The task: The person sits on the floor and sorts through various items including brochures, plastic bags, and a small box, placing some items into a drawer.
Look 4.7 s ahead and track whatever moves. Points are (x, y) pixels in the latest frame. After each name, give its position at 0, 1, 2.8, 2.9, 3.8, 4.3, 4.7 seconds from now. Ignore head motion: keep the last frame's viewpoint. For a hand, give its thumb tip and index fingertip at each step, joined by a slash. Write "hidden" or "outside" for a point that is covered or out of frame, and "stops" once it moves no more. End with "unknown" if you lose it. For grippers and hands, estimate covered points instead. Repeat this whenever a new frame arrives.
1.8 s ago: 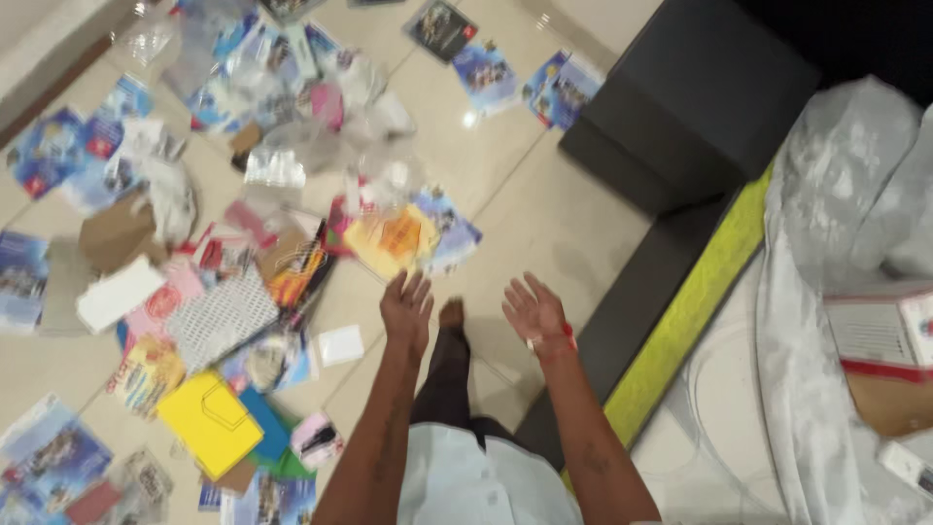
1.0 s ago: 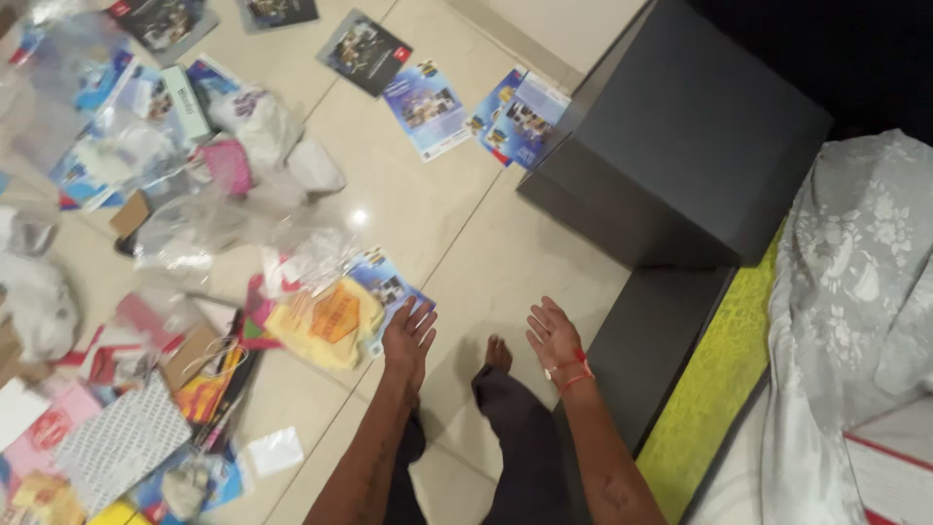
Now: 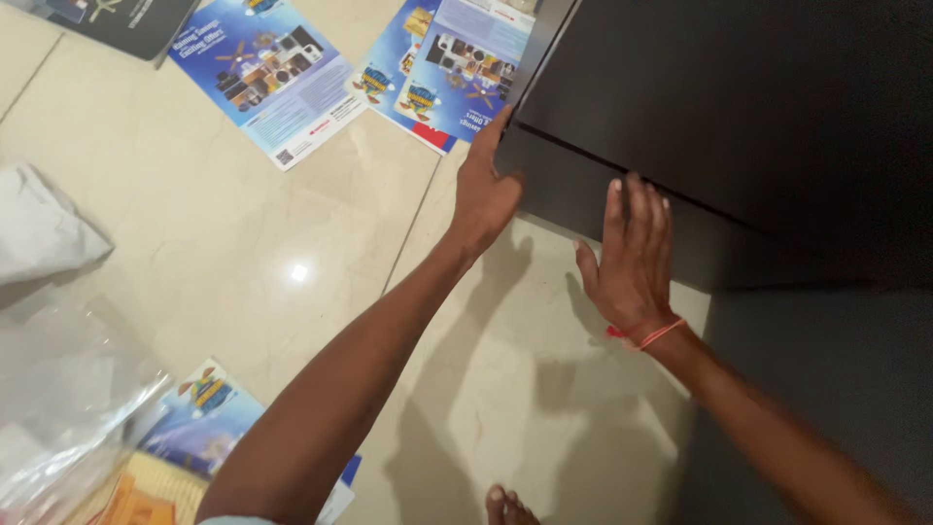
black drawer with white interior: (627, 226) (568, 323) (604, 425) stops
large clear plastic bag: (73, 386) (73, 386) (29, 385) (38, 373) (117, 336) (182, 350) (174, 355)
left hand: (518, 175)/(506, 107) (257, 297)/(253, 274) outside outside (23, 395)/(35, 385) outside (23, 311)/(30, 306)
right hand: (578, 242)/(618, 185) (543, 349)/(567, 324) unknown

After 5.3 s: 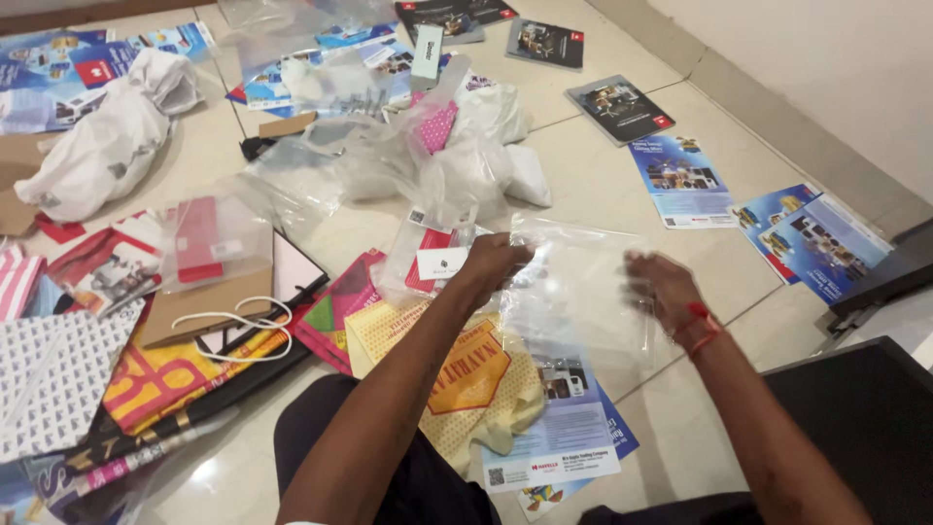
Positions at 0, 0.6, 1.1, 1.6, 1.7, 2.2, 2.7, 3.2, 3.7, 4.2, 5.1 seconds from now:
large clear plastic bag: (576, 289) (595, 285) (780, 273) outside outside outside hidden hidden hidden hidden hidden
yellow bag with orange logo: (464, 379) (464, 379) (464, 379) (464, 379) (464, 379) (464, 379) (464, 379) (464, 379) (456, 370) (670, 304) (562, 349)
left hand: (531, 252)/(528, 256) (531, 282)/(530, 274) (703, 241)/(696, 226) outside outside outside/(917, 367) (726, 263)/(732, 250) (430, 272)/(410, 254) (446, 265)/(429, 243) (549, 217)/(552, 241) (484, 319)/(482, 313)
right hand: (632, 262)/(626, 267) (651, 313)/(641, 300) (843, 334)/(880, 313) outside outside outside (892, 267)/(911, 245) (483, 297)/(494, 276) (511, 350)/(515, 347) (663, 260)/(668, 242) (539, 341)/(551, 311)

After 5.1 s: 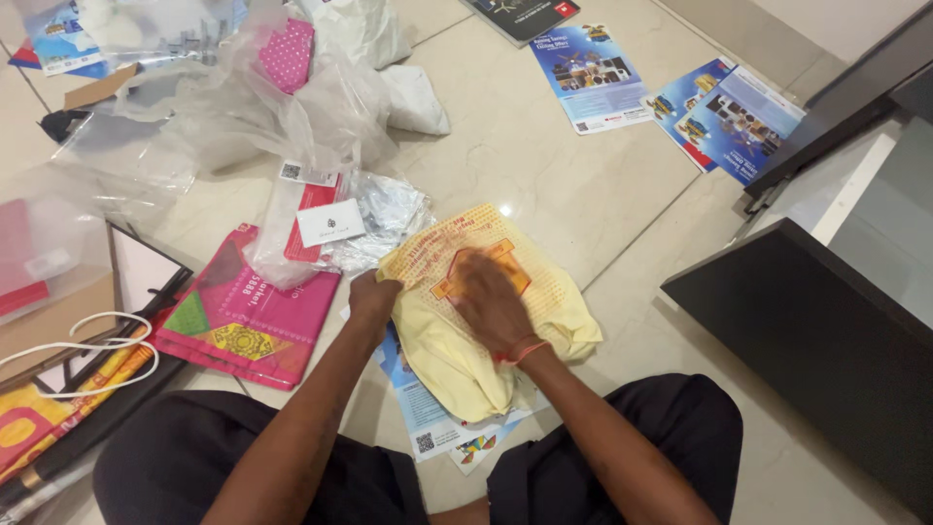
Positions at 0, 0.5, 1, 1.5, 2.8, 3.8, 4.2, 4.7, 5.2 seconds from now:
yellow bag with orange logo: (481, 306) (473, 288) (469, 289) (483, 302) (485, 314) (496, 360) (473, 350) (473, 351) (487, 315)
left hand: (400, 281)/(399, 273) (432, 306)/(434, 276) (443, 326)/(453, 308) (454, 297)/(462, 256) (408, 293)/(387, 283) (480, 375)/(503, 355) (441, 308)/(424, 293) (455, 332)/(451, 312) (492, 305)/(490, 293)
right hand: (461, 297)/(470, 261) (533, 253)/(540, 237) (506, 339)/(481, 298) (497, 357)/(482, 331) (452, 291)/(477, 266) (536, 326)/(542, 316) (523, 329)/(523, 331) (501, 345)/(515, 316) (533, 318)/(518, 297)

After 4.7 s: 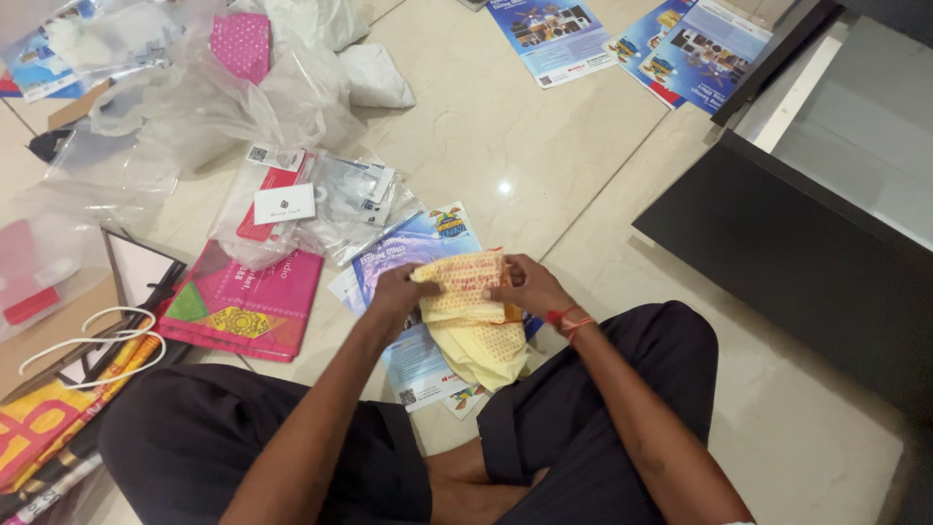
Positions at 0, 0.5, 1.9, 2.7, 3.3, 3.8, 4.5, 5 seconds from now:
yellow bag with orange logo: (471, 311) (481, 273) (904, 198) hidden hidden hidden hidden hidden
small white card box: (284, 204) (284, 204) (284, 204) (284, 204) (284, 204) (319, 214) (465, 243) (453, 264)
clear packet with red label: (267, 194) (267, 194) (267, 194) (267, 194) (267, 194) (296, 190) (437, 230) (471, 279)
small crinkled clear plastic bag: (356, 206) (356, 206) (356, 206) (356, 206) (356, 206) (358, 222) (368, 218) (401, 219)
crumpled white plastic bag: (251, 245) (251, 245) (251, 245) (251, 245) (251, 245) (238, 252) (307, 250) (307, 250)
left hand: (443, 288)/(438, 272) (468, 254)/(468, 246) (872, 166)/(880, 116) (893, 205)/(906, 190) (421, 199)/(411, 166) (298, 231)/(271, 206) (399, 261)/(393, 242) (432, 262)/(428, 250)
right hand: (486, 294)/(499, 267) (507, 261)/(494, 245) outside (837, 241)/(830, 227) (586, 136)/(578, 115) (377, 260)/(372, 237) (491, 254)/(487, 259) (481, 258)/(480, 267)

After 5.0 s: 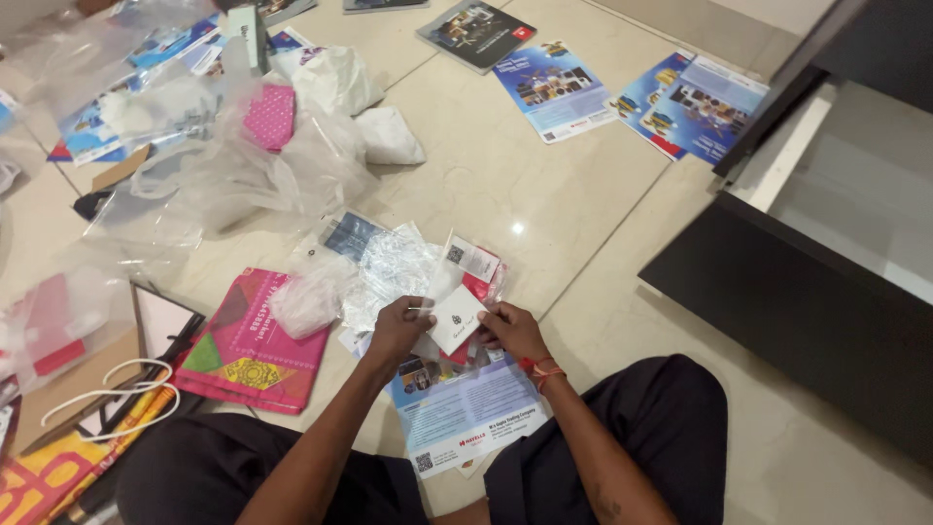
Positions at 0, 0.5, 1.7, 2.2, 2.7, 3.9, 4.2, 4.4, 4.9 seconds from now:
small white card box: (456, 318) (468, 306) (844, 258) (844, 258) (844, 258) (844, 258) hidden hidden hidden
clear packet with red label: (475, 284) (475, 284) (475, 284) (467, 312) (517, 263) (880, 247) (866, 259) stops
small crinkled clear plastic bag: (394, 273) (394, 273) (394, 273) (394, 273) (394, 273) (394, 273) (394, 273) (433, 275) (436, 281)
left hand: (434, 318)/(431, 305) (442, 316)/(438, 296) (472, 244)/(471, 223) (435, 315)/(434, 305) (489, 264)/(498, 255) (787, 165)/(788, 139) (496, 203)/(492, 201) (391, 262)/(378, 240) (399, 301)/(386, 279)
right hand: (484, 314)/(483, 322) (501, 307)/(497, 298) (570, 294)/(572, 277) (502, 328)/(510, 315) (561, 283)/(558, 273) outside (708, 258)/(743, 229) (504, 302)/(509, 277) (433, 277)/(455, 248)

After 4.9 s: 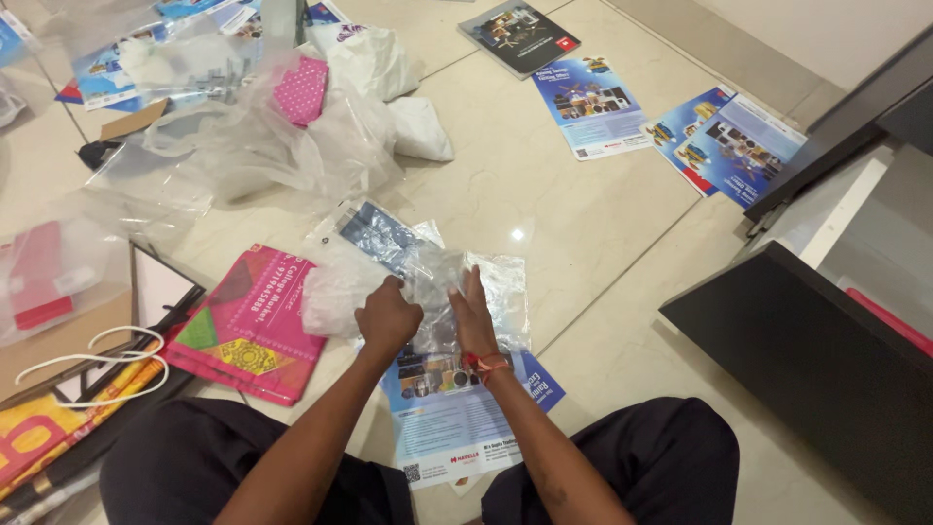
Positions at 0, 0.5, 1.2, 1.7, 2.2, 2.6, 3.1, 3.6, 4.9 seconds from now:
small crinkled clear plastic bag: (464, 299) (494, 332) (530, 326) (552, 348) (588, 416) (654, 407) outside outside hidden
left hand: (412, 310)/(400, 285) (479, 316)/(476, 310) (500, 371)/(501, 326) (498, 325)/(491, 324) (503, 329)/(498, 324) (486, 283)/(505, 293) (556, 283)/(563, 264) (905, 278)/(902, 251) (562, 169)/(573, 151)
right hand: (453, 290)/(478, 261) (517, 296)/(486, 290) (526, 341)/(555, 309) (528, 332)/(558, 297) (553, 302)/(551, 292) (583, 330)/(567, 318) (645, 320)/(652, 287) outside (859, 213)/(880, 178)

